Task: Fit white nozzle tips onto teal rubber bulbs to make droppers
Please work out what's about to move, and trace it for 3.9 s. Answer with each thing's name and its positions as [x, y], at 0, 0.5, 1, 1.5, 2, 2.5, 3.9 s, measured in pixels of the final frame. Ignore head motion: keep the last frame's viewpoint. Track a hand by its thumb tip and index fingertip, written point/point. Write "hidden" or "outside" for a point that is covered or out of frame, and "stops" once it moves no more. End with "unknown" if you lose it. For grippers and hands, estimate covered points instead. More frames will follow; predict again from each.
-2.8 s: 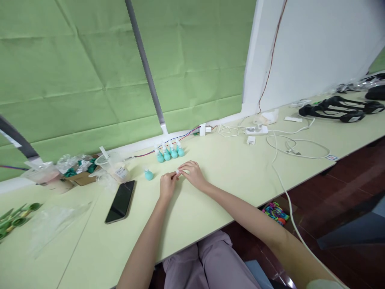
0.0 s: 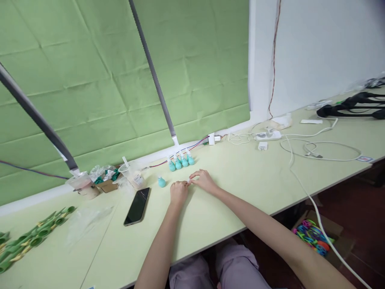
white nozzle tip: [188, 182] [189, 181] [189, 182] [189, 182] [192, 182] [192, 181] [192, 166]
left hand: [188, 182]/[188, 186] [189, 183]/[188, 186] [189, 183]/[188, 186] [189, 183]/[188, 185] [191, 185]/[190, 187] [191, 183]/[189, 186] [191, 167]/[189, 163]
right hand: [190, 180]/[189, 180] [190, 180]/[189, 178] [190, 180]/[189, 180] [190, 180]/[190, 179] [193, 182]/[193, 181] [192, 179]/[192, 177] [198, 168]/[195, 167]

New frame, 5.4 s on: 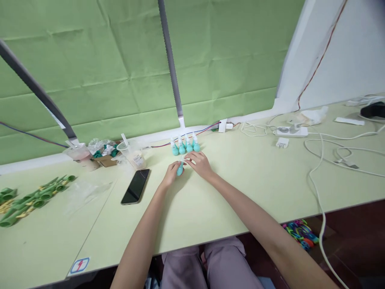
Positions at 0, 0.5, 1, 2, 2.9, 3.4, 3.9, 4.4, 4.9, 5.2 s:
teal rubber bulb: [180, 170] [182, 173] [182, 174] [181, 171] [179, 172] [180, 172] [183, 168] [184, 164] [185, 157] [182, 158]
white nozzle tip: [185, 161] [186, 165] [187, 166] [186, 162] [196, 157] [196, 157] [190, 163] [190, 159] [188, 153] [185, 155]
left hand: [181, 161]/[186, 165] [184, 164]/[186, 171] [185, 165]/[187, 172] [183, 163]/[185, 171] [181, 165]/[182, 171] [182, 166]/[184, 171] [187, 167]/[186, 167] [188, 164]/[183, 166] [187, 159]/[182, 159] [182, 160]/[179, 162]
right hand: [186, 160]/[184, 159] [188, 162]/[187, 164] [188, 164]/[187, 165] [187, 158]/[187, 161] [203, 156]/[202, 156] [205, 152]/[203, 152] [187, 164]/[187, 162] [189, 160]/[186, 159] [186, 156]/[184, 151] [184, 155]/[184, 152]

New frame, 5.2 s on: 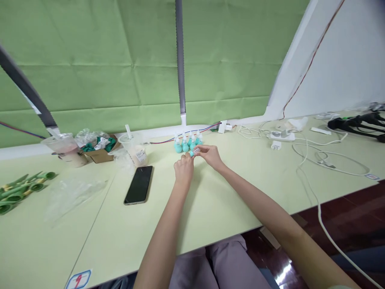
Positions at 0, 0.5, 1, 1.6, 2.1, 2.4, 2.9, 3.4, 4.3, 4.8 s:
teal rubber bulb: [191, 154] [173, 156] [179, 159] [186, 157] [191, 155] [187, 151] [191, 154] [197, 154] stops
teal rubber bulb: [199, 143] [199, 143] [199, 143] [199, 143] [199, 146] [200, 140] [206, 151] [202, 158] [172, 160] [175, 164]
white nozzle tip: [199, 136] [199, 136] [199, 136] [199, 136] [199, 136] [203, 131] [212, 142] [208, 149] [206, 153] [203, 160]
left hand: [193, 156]/[187, 159] [176, 154]/[173, 152] [179, 156]/[178, 154] [187, 156]/[186, 154] [189, 152]/[187, 151] [188, 153]/[186, 149] [191, 155]/[188, 151] [194, 149]/[188, 140] [178, 157]/[172, 153] [208, 161]/[208, 154]
right hand: [196, 151]/[195, 147] [196, 152]/[194, 150] [196, 156]/[194, 154] [206, 132]/[203, 130] [200, 136]/[200, 135] [205, 131]/[204, 131] [217, 139]/[214, 137] [213, 147]/[212, 145] [212, 151]/[209, 151] [206, 161]/[202, 159]

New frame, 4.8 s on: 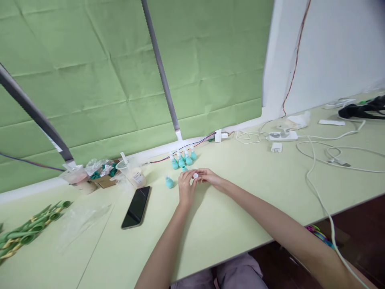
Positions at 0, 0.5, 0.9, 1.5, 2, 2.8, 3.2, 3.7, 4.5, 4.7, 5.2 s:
left hand: [197, 178]/[197, 171] [193, 179]/[192, 177] [193, 179]/[192, 179] [191, 179]/[190, 177] [190, 178]/[189, 178] [190, 179]/[189, 181] [191, 180]/[191, 180] stops
right hand: [195, 178]/[194, 175] [192, 178]/[192, 178] [193, 178]/[193, 178] [192, 177]/[190, 177] [192, 177]/[189, 175] [193, 178]/[191, 177] [192, 177]/[190, 175] [206, 167]/[205, 167] [202, 171]/[201, 171] [202, 171]/[201, 172] [199, 174]/[196, 171]

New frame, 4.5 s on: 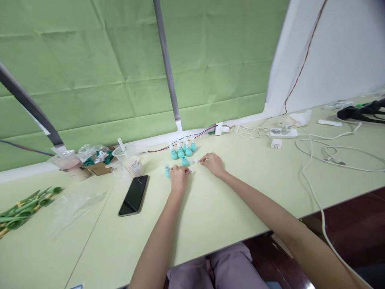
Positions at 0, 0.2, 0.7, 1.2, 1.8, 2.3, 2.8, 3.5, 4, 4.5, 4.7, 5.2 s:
teal rubber bulb: [167, 173] [167, 173] [167, 173] [167, 173] [169, 171] [175, 165] [193, 174] [194, 178] [193, 178] [186, 174] stops
white nozzle tip: [191, 170] [192, 172] [191, 172] [195, 166] [195, 163] [197, 162] [194, 164] [195, 166] [197, 168] [185, 164] stops
left hand: [190, 171]/[190, 172] [190, 171]/[190, 172] [189, 170]/[191, 170] [190, 167]/[185, 159] [173, 168]/[166, 167] [178, 164]/[174, 160] [194, 162]/[198, 170] [197, 165]/[200, 172] [197, 167]/[200, 173] [189, 164]/[191, 169] [185, 162]/[188, 166] [186, 163]/[189, 167]
right hand: [201, 162]/[200, 163] [202, 162]/[200, 163] [199, 165]/[196, 161] [196, 167]/[194, 165] [197, 161]/[197, 162] [197, 161]/[197, 161] [197, 162]/[194, 163] [200, 164]/[197, 166] [198, 165]/[197, 167] [210, 146]/[208, 149] [209, 156]/[208, 159] [206, 159]/[205, 160]

